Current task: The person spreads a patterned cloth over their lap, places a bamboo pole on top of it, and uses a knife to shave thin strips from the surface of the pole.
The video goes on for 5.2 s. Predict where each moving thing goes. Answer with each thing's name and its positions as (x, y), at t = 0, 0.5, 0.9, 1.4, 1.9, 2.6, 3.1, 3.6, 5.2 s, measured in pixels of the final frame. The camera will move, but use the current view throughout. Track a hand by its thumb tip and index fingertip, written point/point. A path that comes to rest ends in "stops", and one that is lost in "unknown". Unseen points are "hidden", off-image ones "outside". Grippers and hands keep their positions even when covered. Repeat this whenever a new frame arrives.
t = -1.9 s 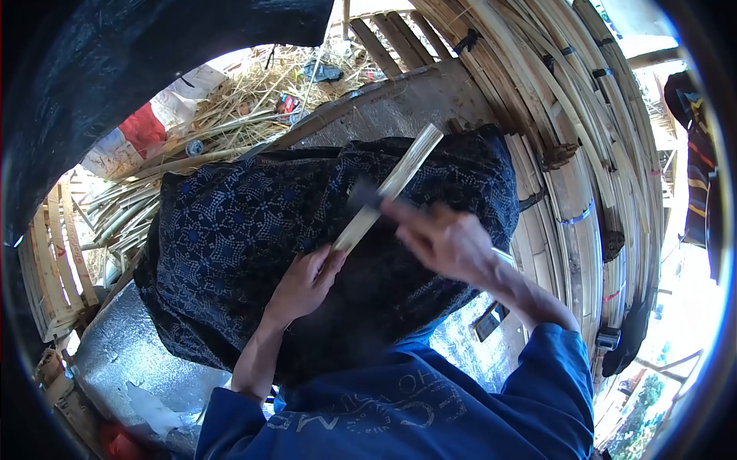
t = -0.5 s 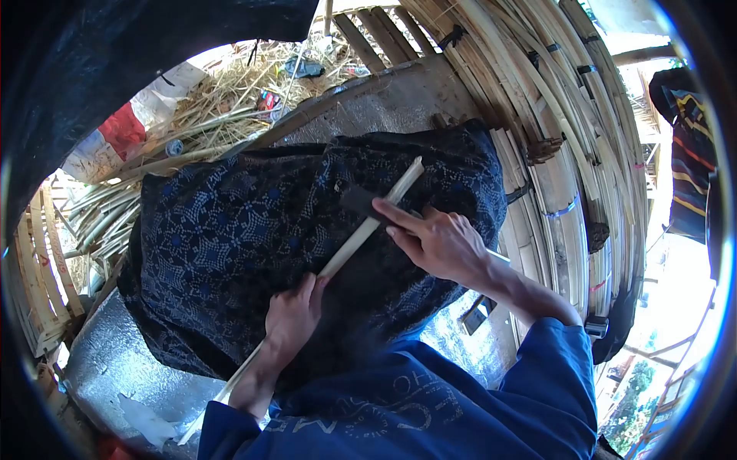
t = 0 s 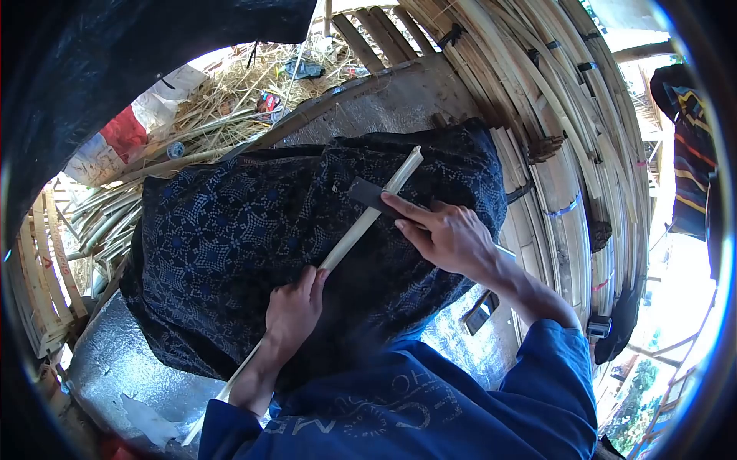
long pale bamboo strip: (328, 264) (324, 257) (321, 255) (321, 255) (324, 259) (328, 268) (322, 281) (314, 259) (244, 168)
knife with metal handle: (420, 216) (411, 222) (405, 223) (410, 191) (433, 187) (400, 228) (448, 194) (422, 216) (512, 297)
left hand: (324, 274)/(313, 285) (318, 261)/(314, 280) (313, 257)/(315, 283) (313, 257)/(309, 286) (315, 261)/(314, 289) (323, 268)/(317, 293) (319, 288)/(310, 297) (311, 266)/(299, 274) (157, 147)/(167, 134)
right hand: (405, 227)/(391, 196) (397, 230)/(384, 198) (402, 218)/(391, 183) (399, 201)/(389, 167) (417, 193)/(414, 162) (392, 239)/(382, 207) (434, 199)/(434, 166) (410, 216)/(400, 184) (502, 291)/(523, 275)

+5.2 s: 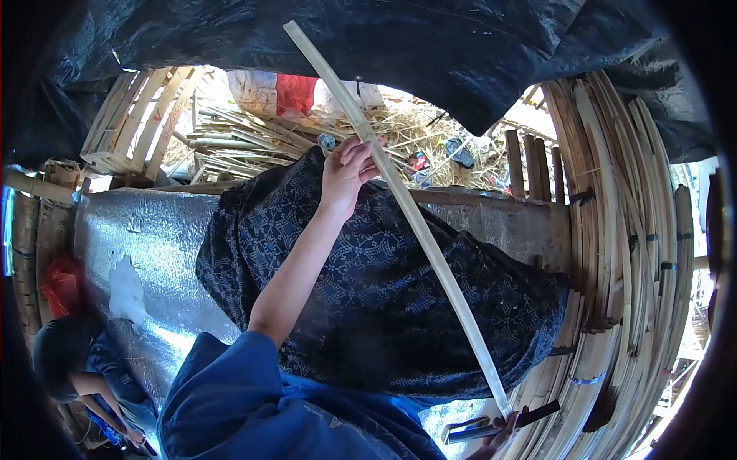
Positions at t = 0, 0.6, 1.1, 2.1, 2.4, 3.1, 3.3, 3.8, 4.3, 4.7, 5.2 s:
long pale bamboo strip: (409, 207) (365, 245) (319, 271) (323, 262) (353, 272) (331, 247) (329, 243) (320, 233) (348, 231) stops
knife with metal handle: (507, 424) (502, 421) (460, 380) (440, 393) (440, 394) (426, 384) (429, 385) (424, 374) (426, 386) (424, 378) (423, 376)
left hand: (364, 141)/(373, 138) (280, 125)/(296, 125) (249, 139)/(262, 139) (271, 151)/(258, 149) (354, 286)/(341, 266) (347, 269)/(365, 273) (349, 266)/(367, 271) (289, 215)/(285, 245) (307, 135)/(315, 141) (310, 138)/(317, 136) (308, 141)/(320, 145)
right hand: (503, 415)/(526, 412) (507, 409)/(518, 402) (447, 390)/(470, 355) (434, 406)/(433, 382) (433, 408)/(442, 377) (415, 394)/(426, 375) (418, 396)/(427, 384) (417, 388)/(416, 370) (414, 396)/(428, 377) (408, 382)/(429, 363) (411, 386)/(425, 365)

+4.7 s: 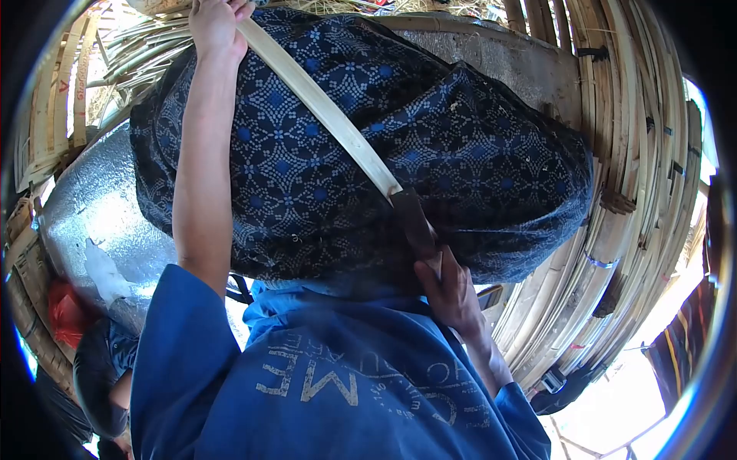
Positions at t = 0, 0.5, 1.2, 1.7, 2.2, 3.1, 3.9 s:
long pale bamboo strip: (302, 84) (295, 81) (288, 76) (300, 93) (296, 85) (570, 38) (483, 89)
knife with metal handle: (434, 263) (433, 263) (426, 247) (438, 263) (432, 254) (519, 345) (539, 258)
left hand: outside outside (267, 48)/(283, 50) (269, 48)/(284, 52) (263, 46)/(283, 49) (595, 196)/(586, 199) (467, 99)/(458, 117)
right hand: (416, 271)/(438, 241) (420, 276)/(434, 248) (410, 260)/(430, 235) (422, 272)/(428, 254) (422, 268)/(422, 247) (522, 348)/(519, 324) (558, 270)/(543, 221)

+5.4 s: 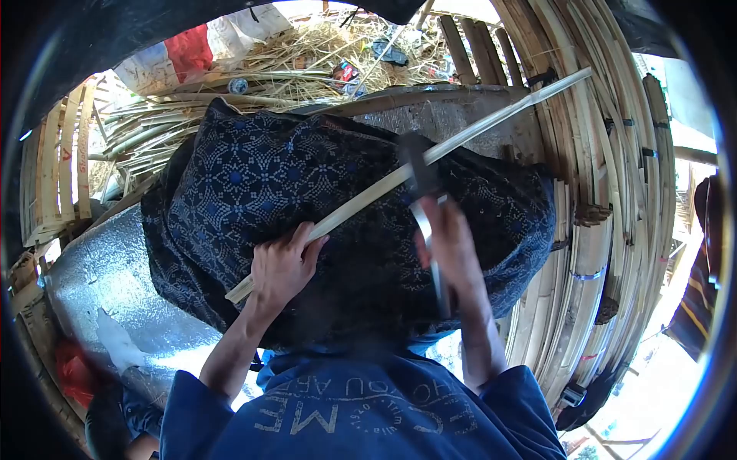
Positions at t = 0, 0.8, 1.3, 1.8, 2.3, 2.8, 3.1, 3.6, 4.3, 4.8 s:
long pale bamboo strip: (403, 174) (414, 170) (420, 173) (425, 170) (418, 175) (407, 182) (401, 187) (406, 183) (399, 186) (396, 191)
knife with metal handle: (427, 221) (409, 232) (464, 219) (419, 239) (404, 247) (405, 245) (454, 220) (445, 215) (433, 219) (417, 234)
left hand: (322, 238)/(310, 233) (324, 240)/(309, 235) (324, 249)/(309, 237) (326, 245)/(309, 233) (327, 246)/(310, 239) (276, 275)/(264, 263) (276, 274)/(265, 262) (290, 267)/(282, 257) (291, 266)/(281, 253) (296, 264)/(278, 257)
right hand: (426, 197)/(423, 213) (407, 213)/(408, 226) (466, 191)/(456, 206) (426, 237)/(416, 234) (413, 238)/(401, 242) (400, 227)/(399, 238) (452, 195)/(445, 208) (437, 190)/(435, 201) (414, 194)/(416, 210) (406, 210)/(416, 224)

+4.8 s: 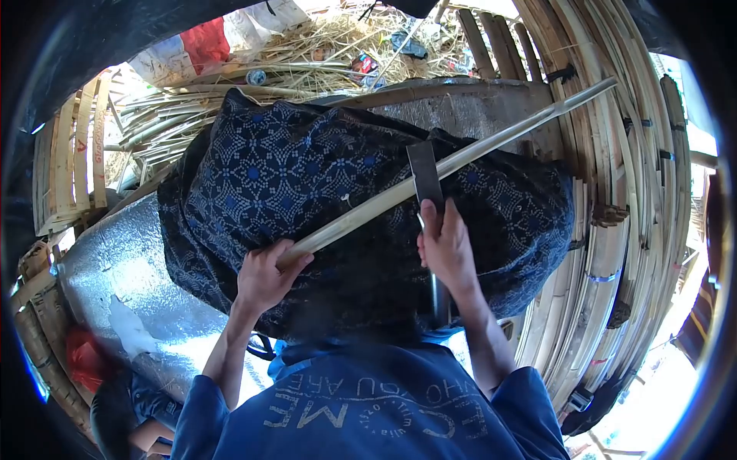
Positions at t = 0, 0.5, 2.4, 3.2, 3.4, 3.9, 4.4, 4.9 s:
long pale bamboo strip: (415, 184) (421, 181) (429, 170) (428, 170) (424, 175) (428, 175) (421, 179) (417, 181)
knife with metal handle: (434, 228) (459, 224) (430, 246) (432, 229) (467, 215) (415, 242) (467, 228) (382, 257)
right hand: (424, 203)/(434, 218) (443, 206)/(443, 221) (423, 231)/(428, 240) (424, 205)/(433, 210) (458, 185)/(460, 206) (412, 224)/(424, 216) (456, 207)/(454, 225) (373, 247)/(387, 244)

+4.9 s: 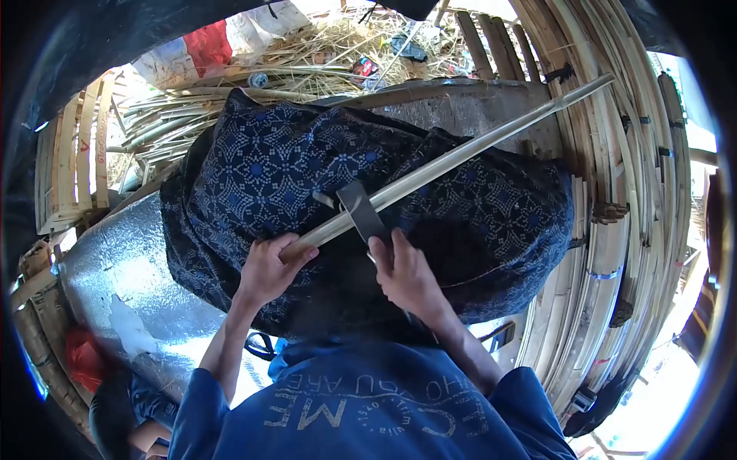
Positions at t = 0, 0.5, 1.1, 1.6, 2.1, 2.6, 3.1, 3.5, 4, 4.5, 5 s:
long pale bamboo strip: (418, 178) (420, 178) (428, 175) (427, 175) (426, 176) (432, 166) (429, 170) (429, 174) (433, 176) (436, 142) (448, 178)
knife with metal handle: (383, 253) (455, 217) (454, 222) (482, 213) (461, 226) (519, 187) (506, 186) (496, 197) (494, 214) (522, 223) (490, 230)
left hand: (318, 249)/(299, 246) (319, 253)/(301, 248) (314, 251)/(300, 250) (313, 252)/(300, 251) (314, 250)/(295, 257) (309, 254)/(298, 255) (306, 251)/(295, 252) (306, 252)/(296, 253) (306, 252)/(296, 253) (260, 227)/(234, 217) (390, 211)/(359, 215)
right hand: (375, 243)/(388, 240) (451, 187)/(451, 208) (451, 199)/(452, 216) (480, 187)/(485, 202) (456, 203)/(463, 218) (517, 154)/(511, 170) (501, 155)/(504, 176) (496, 165)/(494, 184) (496, 180)/(491, 199) (523, 196)/(510, 204) (495, 204)/(483, 201)

